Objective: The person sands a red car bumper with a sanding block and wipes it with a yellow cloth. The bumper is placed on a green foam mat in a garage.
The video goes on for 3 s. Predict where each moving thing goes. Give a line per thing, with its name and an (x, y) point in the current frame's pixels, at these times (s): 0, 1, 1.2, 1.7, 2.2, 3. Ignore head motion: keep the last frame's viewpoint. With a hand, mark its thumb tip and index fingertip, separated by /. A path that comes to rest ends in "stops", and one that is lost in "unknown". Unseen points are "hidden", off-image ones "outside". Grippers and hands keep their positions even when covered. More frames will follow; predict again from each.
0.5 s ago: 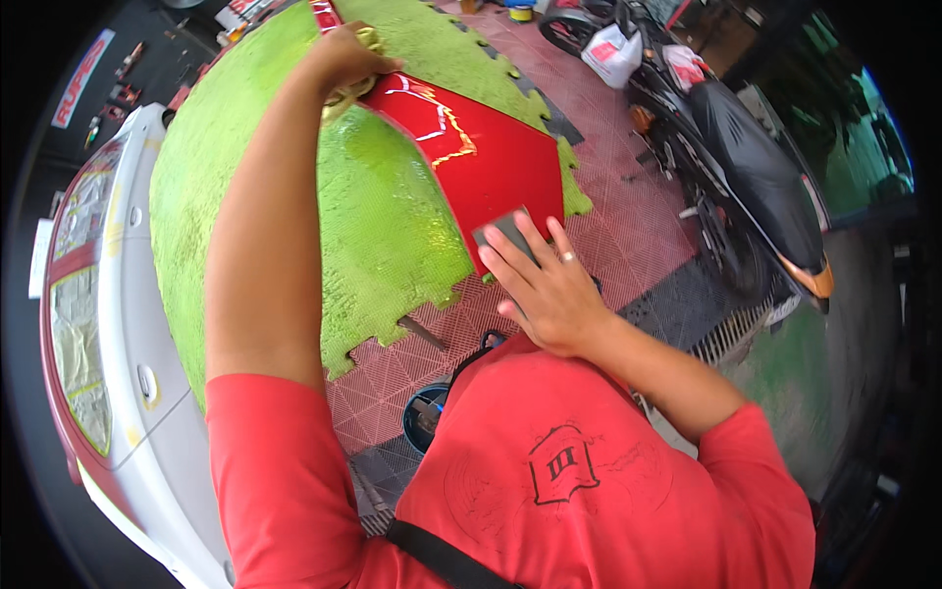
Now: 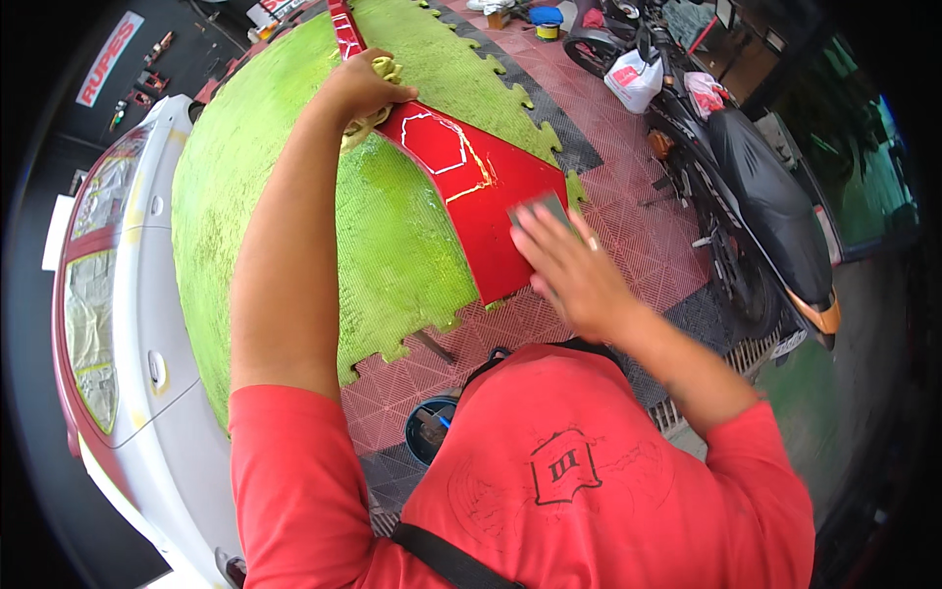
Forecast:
gray sanding block: (539, 215) (639, 235) (604, 278) (457, 420) (461, 420) (466, 420)
yellow cloth: (369, 110) (528, 351) (516, 425) (459, 480) (455, 428) (400, 495)
left hand: (413, 94)/(389, 60) (582, 340)/(576, 332) (529, 422)/(519, 418) (444, 479)/(440, 484) (470, 443)/(458, 432) (373, 502)/(381, 475)
right hand: (527, 278)/(513, 228) (644, 232)/(637, 226) (609, 288)/(606, 275) (466, 418)/(458, 412) (485, 418)/(485, 413) (475, 425)/(470, 417)

